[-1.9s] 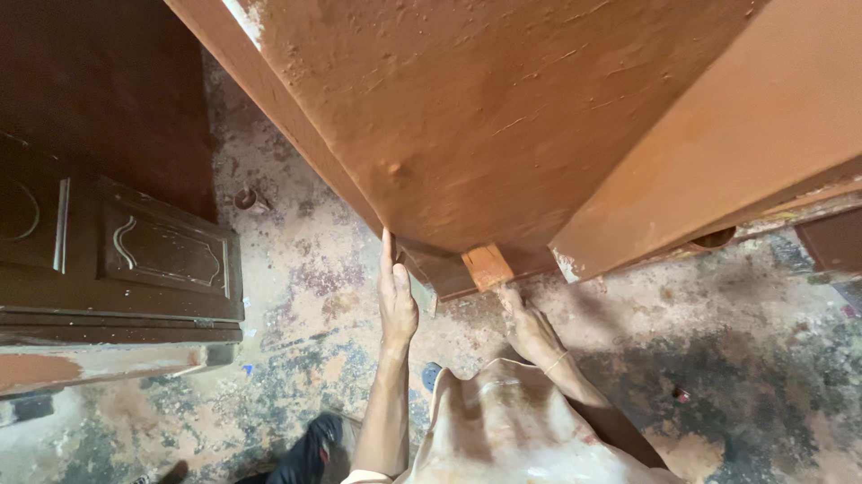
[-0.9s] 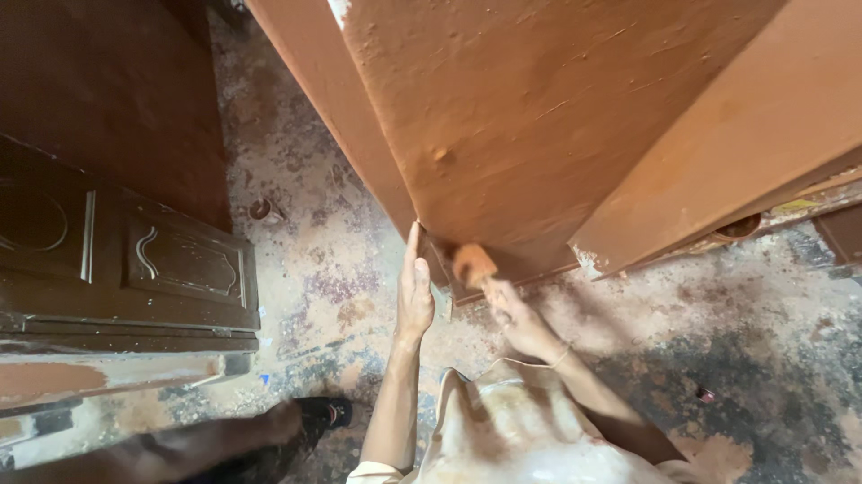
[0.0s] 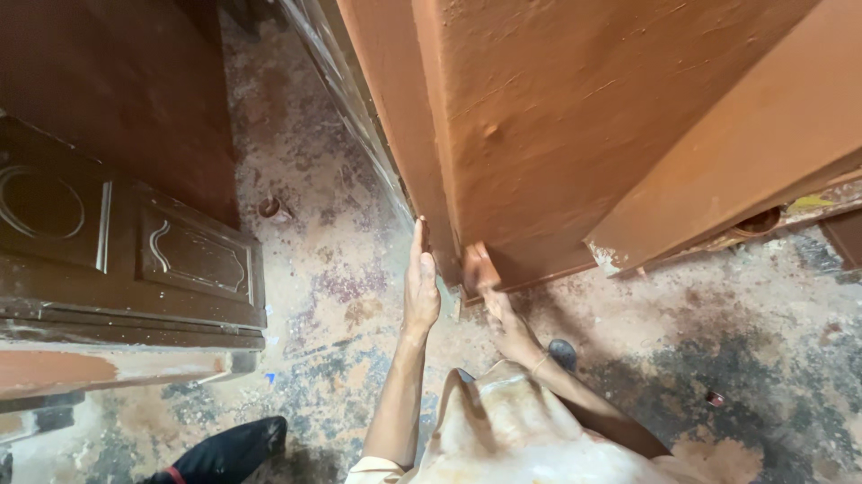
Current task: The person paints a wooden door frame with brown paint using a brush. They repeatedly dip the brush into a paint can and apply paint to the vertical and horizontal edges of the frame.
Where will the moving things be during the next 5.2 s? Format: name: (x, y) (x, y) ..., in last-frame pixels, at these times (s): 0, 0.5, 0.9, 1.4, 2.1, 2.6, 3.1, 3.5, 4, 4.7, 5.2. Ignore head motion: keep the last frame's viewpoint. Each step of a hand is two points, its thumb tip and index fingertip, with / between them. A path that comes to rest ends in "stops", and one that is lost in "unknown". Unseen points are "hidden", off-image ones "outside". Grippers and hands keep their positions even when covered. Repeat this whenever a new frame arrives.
wide paintbrush with wooden handle: (483, 278) (511, 207) (499, 240) (530, 238) (546, 269) (621, 196) (575, 262) (554, 277) (582, 276) outside (733, 235)
left hand: (426, 255)/(419, 222) (426, 254)/(423, 221) (431, 256)/(426, 224) (441, 254)/(434, 224) (439, 262)/(423, 236) (436, 263)/(417, 239) (449, 266)/(424, 244) (496, 282)/(466, 264) (555, 275)/(528, 249) (680, 261)/(653, 223) (757, 256)/(704, 212)
right hand: (493, 320)/(491, 284) (541, 273)/(533, 227) (508, 277)/(508, 253) (546, 280)/(544, 250) (554, 295)/(553, 277) (623, 250)/(636, 220) (577, 286)/(584, 268) (574, 314)/(570, 290) (612, 316)/(600, 292) outside (744, 284)/(750, 249)

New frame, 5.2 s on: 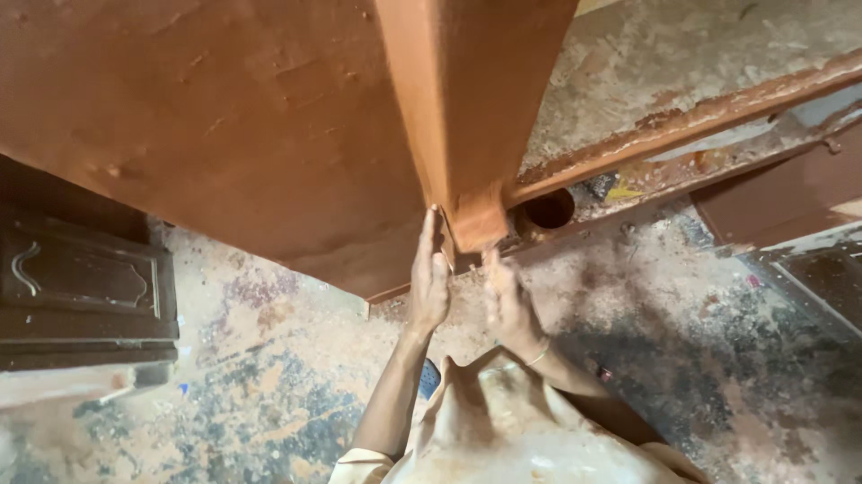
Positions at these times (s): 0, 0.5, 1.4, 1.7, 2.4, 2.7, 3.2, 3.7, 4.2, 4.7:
wide paintbrush with wooden handle: (483, 235) (490, 262) (486, 237) (485, 291) (554, 236) (648, 204) (816, 159) (708, 202) (794, 176) (702, 197)
left hand: (440, 254)/(430, 211) (428, 267)/(413, 231) (433, 245)/(426, 218) (443, 255)/(432, 212) (463, 255)/(441, 218) (491, 260)/(454, 226) (516, 271)/(466, 241) (523, 272)/(475, 249) (511, 277)/(467, 254) (508, 273)/(465, 249)
right hand: (492, 283)/(494, 250) (510, 301)/(502, 275) (497, 282)/(486, 263) (499, 330)/(501, 295) (591, 275)/(572, 249) (681, 245)/(668, 224) (835, 204)/(840, 195) (708, 250)/(713, 244) (804, 228)/(807, 208) (705, 240)/(704, 241)

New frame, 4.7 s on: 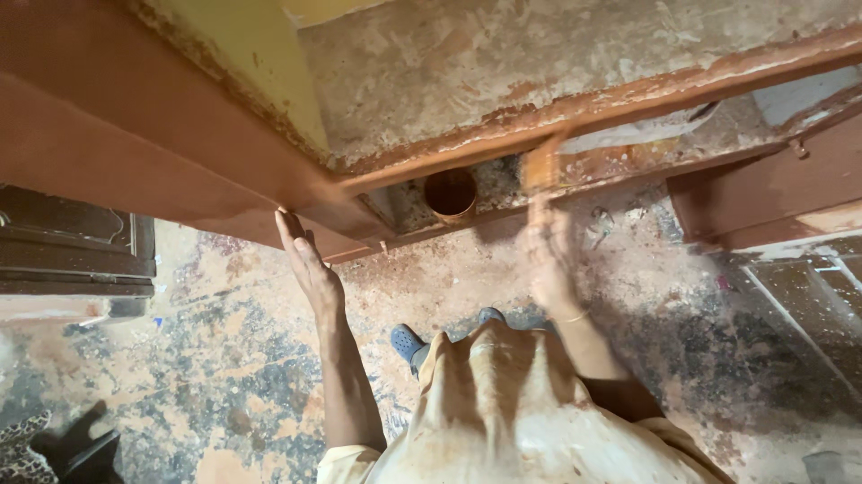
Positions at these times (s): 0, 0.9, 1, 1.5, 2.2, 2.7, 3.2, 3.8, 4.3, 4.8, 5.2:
wide paintbrush with wooden handle: (540, 179) (379, 213) (367, 222) (271, 230) (340, 219) (267, 177) (319, 208) (365, 228) (241, 168) (327, 223) (271, 187)
left hand: (298, 239)/(277, 210) (274, 232)/(268, 202) (259, 233)/(255, 202) (226, 215)/(237, 181) (217, 218)/(233, 185) (67, 258)/(107, 239) (167, 323)/(197, 276) (167, 282)/(193, 229) (252, 209)/(279, 177) (227, 216)/(253, 183) (229, 210)/(260, 180)
right hand: (536, 225)/(536, 227) (383, 258)/(383, 240) (367, 261)/(373, 245) (314, 282)/(301, 247) (365, 267)/(357, 243) (309, 243)/(303, 196) (354, 271)/(344, 233) (382, 274)/(377, 249) (299, 249)/(275, 192) (347, 273)/(335, 243) (302, 248)/(289, 205)

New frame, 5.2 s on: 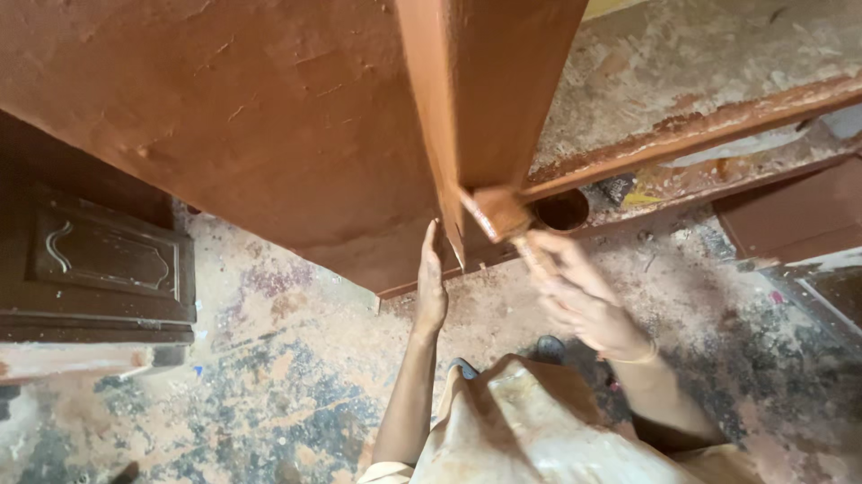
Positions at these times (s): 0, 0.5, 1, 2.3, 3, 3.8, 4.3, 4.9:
wide paintbrush with wooden handle: (508, 223) (531, 237) (634, 216) (492, 283) (488, 285) (547, 114) (483, 278) (526, 161)
left hand: (427, 251)/(432, 222) (459, 247)/(461, 222) (478, 250)/(462, 222) (431, 259)/(418, 226) (407, 259)/(402, 227) (419, 241)/(418, 209) (417, 248)/(416, 215) (424, 253)/(422, 223)
right hand: (547, 280)/(528, 239) (535, 286)/(540, 274) (624, 263)/(631, 257) (526, 325)/(516, 300) (498, 315)/(497, 290) (581, 232)/(592, 173) (499, 316)/(490, 286) (536, 253)/(547, 203)

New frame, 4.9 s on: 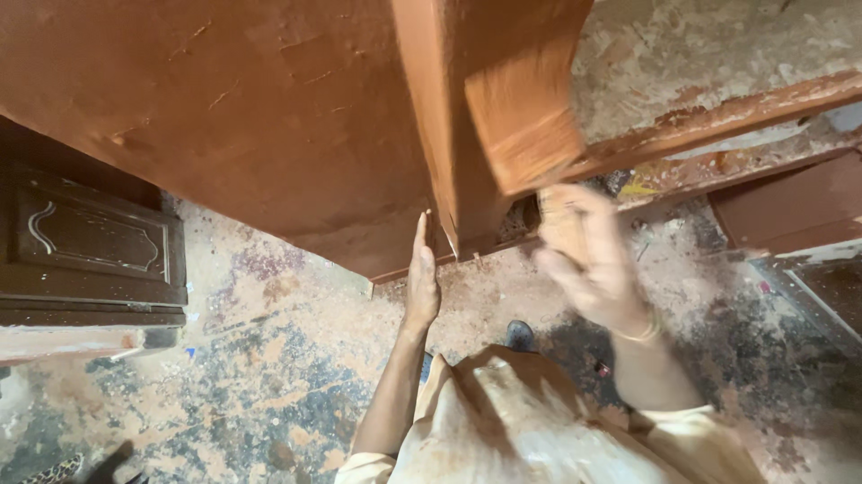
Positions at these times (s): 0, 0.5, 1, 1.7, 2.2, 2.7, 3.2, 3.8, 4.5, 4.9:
wide paintbrush with wooden handle: (537, 155) (494, 270) (554, 195) (590, 222) (569, 223) (512, 245) (770, 198) (692, 182) (578, 243) (711, 202)
left hand: (425, 247)/(423, 215) (427, 244)/(426, 212) (433, 242)/(431, 211) (440, 244)/(437, 215) (419, 244)/(420, 215) (433, 242)/(430, 212) (452, 246)/(440, 213) (474, 257)/(448, 219) (501, 262)/(463, 232) (583, 261)/(547, 224)
right hand: (544, 251)/(558, 200) (508, 316)/(501, 283) (559, 274)/(571, 235) (572, 275)/(585, 250) (572, 286)/(578, 264) (528, 303)/(529, 284) (736, 236)/(758, 218) (692, 238)/(696, 218) (605, 288)/(606, 267) (704, 253)/(705, 223)

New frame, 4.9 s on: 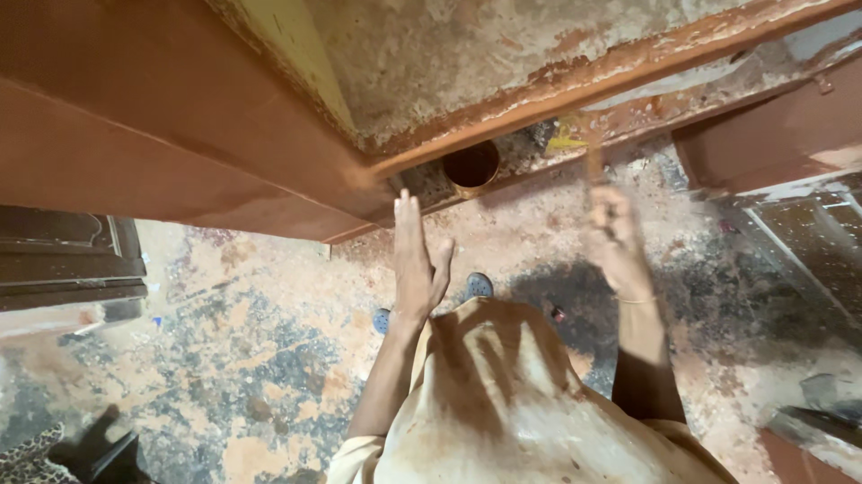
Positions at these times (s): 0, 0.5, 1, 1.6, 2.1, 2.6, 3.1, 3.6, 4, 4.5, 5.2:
wide paintbrush with wooden handle: (594, 167) (478, 173) (475, 163) (491, 172) (498, 173) (494, 173) (486, 175) (485, 187) (384, 228) (173, 53) (391, 245)
left hand: (449, 238)/(412, 199) (444, 247)/(406, 212) (424, 245)/(390, 213) (416, 240)/(380, 209) (413, 241)/(378, 211) (412, 239)/(376, 210) (404, 239)/(367, 210) (385, 241)/(350, 211) (287, 238)/(263, 203) (233, 239)/(216, 194) (246, 237)/(231, 196)
right hand: (586, 223)/(587, 191) (503, 176)/(493, 177) (488, 172)/(486, 170) (522, 194)/(513, 178) (522, 198)/(514, 186) (522, 203)/(514, 188) (518, 208)/(510, 196) (507, 224)/(503, 209) (420, 261)/(412, 246) (246, 142)/(222, 89) (406, 280)/(405, 264)

